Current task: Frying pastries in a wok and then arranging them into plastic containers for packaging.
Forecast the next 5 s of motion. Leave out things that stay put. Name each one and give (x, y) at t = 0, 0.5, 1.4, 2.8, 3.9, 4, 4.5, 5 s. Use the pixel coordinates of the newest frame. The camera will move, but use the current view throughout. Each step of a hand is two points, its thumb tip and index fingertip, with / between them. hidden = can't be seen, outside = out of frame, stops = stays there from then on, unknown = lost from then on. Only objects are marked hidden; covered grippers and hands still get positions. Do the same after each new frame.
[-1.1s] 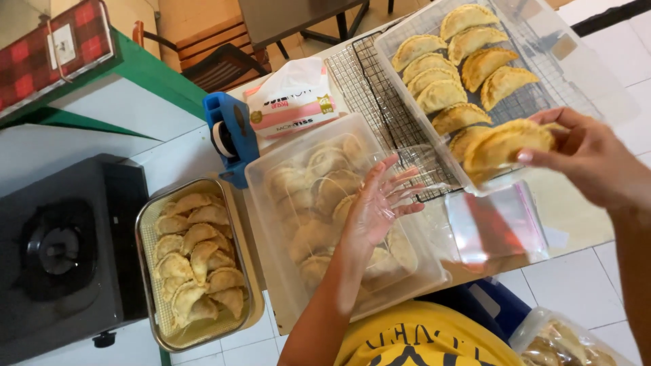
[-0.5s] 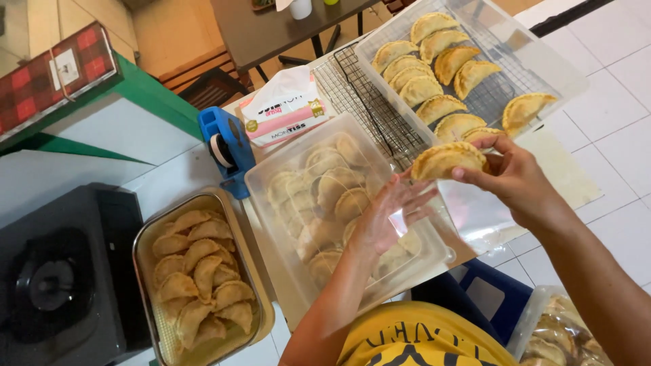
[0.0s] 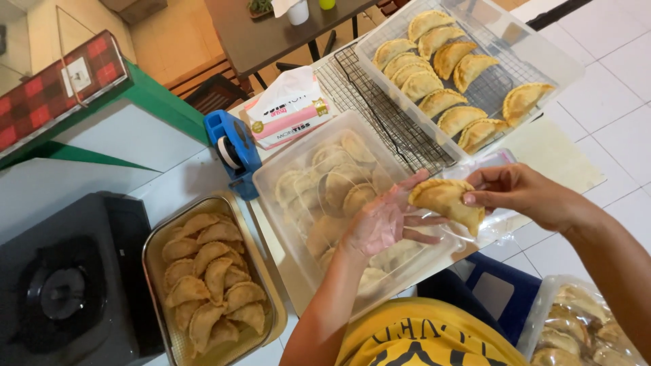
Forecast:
golden fried pastry: (448, 199) (445, 199) (407, 219) (380, 203) (407, 221) (413, 228) (431, 252) (473, 282)
small clear plastic bag: (432, 218) (422, 210) (410, 219) (386, 192) (404, 206) (411, 213) (439, 239) (472, 276)
left hand: (399, 187)/(428, 173) (404, 198)/(434, 186) (360, 200)/(411, 178) (351, 196)/(359, 169) (363, 193)/(377, 197) (370, 199)/(384, 200) (403, 221)/(408, 227) (448, 249)/(451, 254)
right hand: (468, 201)/(461, 204) (468, 210)/(458, 204) (443, 225)/(423, 215) (403, 193)/(398, 191) (438, 200)/(429, 208) (442, 203)/(436, 214) (473, 252)/(496, 221) (482, 302)/(503, 278)

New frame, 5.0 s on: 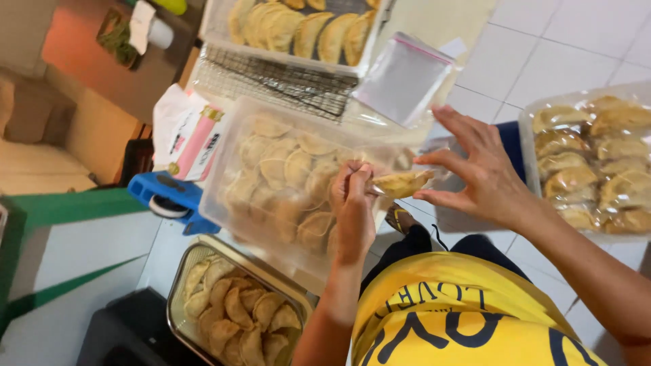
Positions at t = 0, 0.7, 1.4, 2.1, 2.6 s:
golden fried pastry: (402, 183) (573, 232) (586, 212) (578, 210) (582, 208)
small clear plastic bag: (399, 178) (576, 232) (586, 211) (578, 209) (582, 207)
left hand: (368, 167)/(373, 170) (545, 211)/(545, 215) (585, 212)/(559, 213) (574, 217)/(553, 207) (558, 227)/(543, 216)
right hand: (415, 195)/(420, 163) (592, 238)/(598, 211) (599, 218)/(612, 199) (589, 214)/(586, 210) (615, 213)/(613, 203)

